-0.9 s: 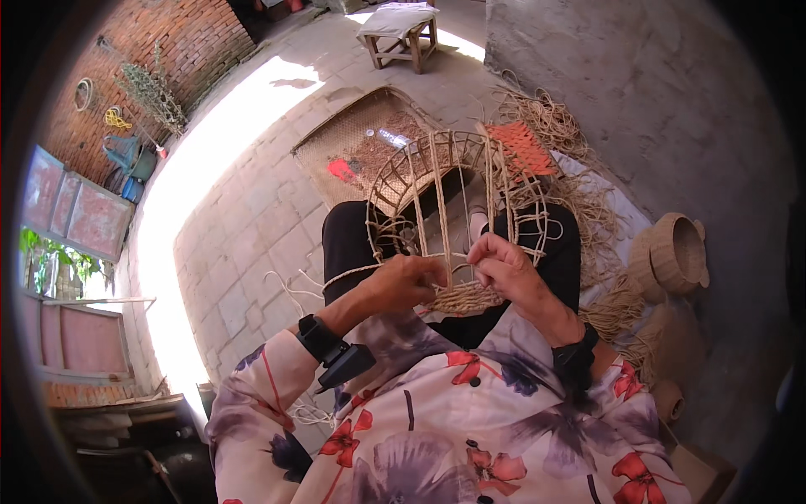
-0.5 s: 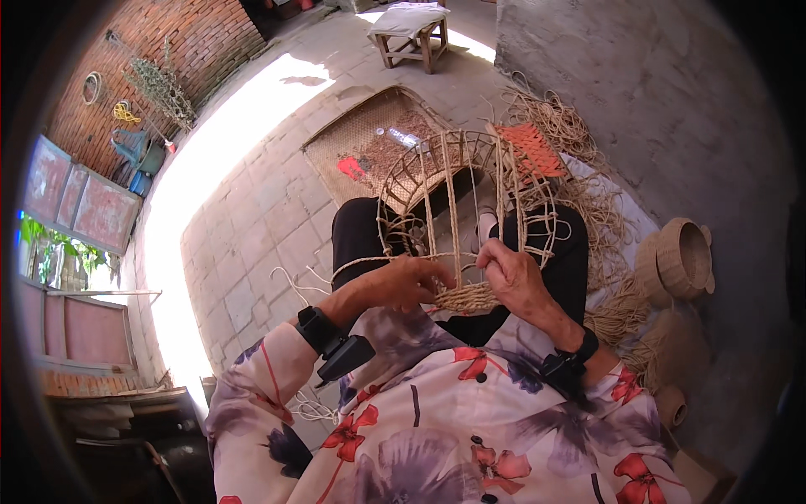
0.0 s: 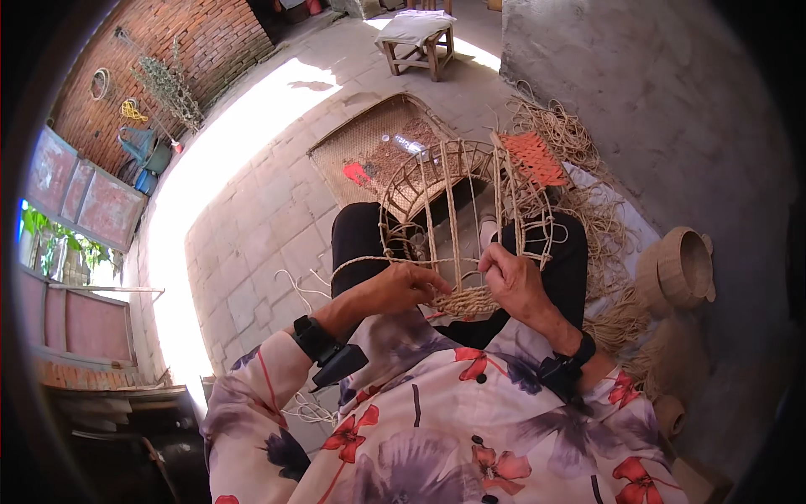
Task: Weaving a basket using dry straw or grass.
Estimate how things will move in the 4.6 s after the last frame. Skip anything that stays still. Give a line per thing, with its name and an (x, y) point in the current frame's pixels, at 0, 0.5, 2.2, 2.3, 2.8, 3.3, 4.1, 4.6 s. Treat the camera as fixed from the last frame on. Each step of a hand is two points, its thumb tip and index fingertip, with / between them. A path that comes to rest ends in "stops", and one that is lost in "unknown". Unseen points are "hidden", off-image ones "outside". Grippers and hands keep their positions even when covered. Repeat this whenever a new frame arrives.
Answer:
long twisted straw strand: (458, 261) (448, 267) (478, 223) (503, 234) (572, 278) (531, 302) (533, 252) (557, 249)
left hand: (427, 300)/(447, 292) (438, 304)/(448, 292) (477, 287)/(472, 286) (476, 284)/(472, 284) (503, 281)/(500, 280) (500, 279)/(497, 277) (508, 278)/(499, 275) (496, 297)/(496, 281)
right hand: (489, 266)/(488, 264) (497, 273)/(492, 271) (502, 253)/(498, 240) (534, 260)/(525, 249) (675, 279)/(671, 278) (679, 318)/(683, 320) (532, 252)/(538, 250) (525, 302)/(530, 297)

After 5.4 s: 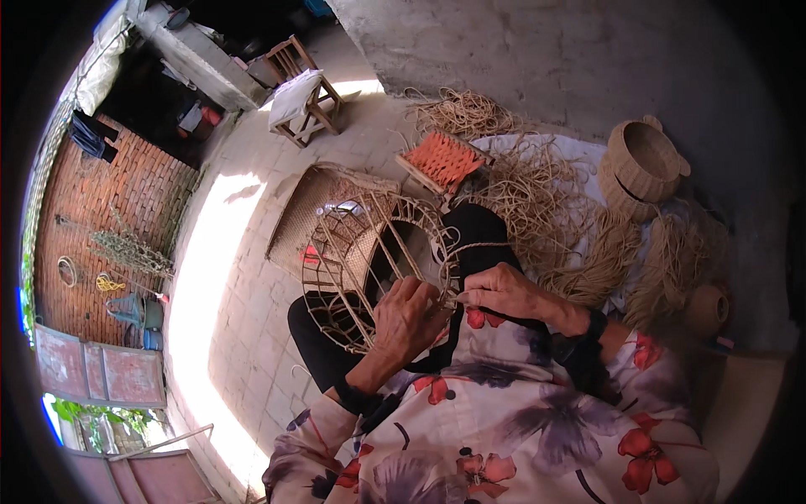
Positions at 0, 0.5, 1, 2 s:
long twisted straw strand: (471, 247) (565, 217) (485, 250) (470, 236)
right hand: (462, 300)/(477, 306) (702, 106)/(689, 113) (552, 219)/(553, 218) (461, 274)/(466, 267)

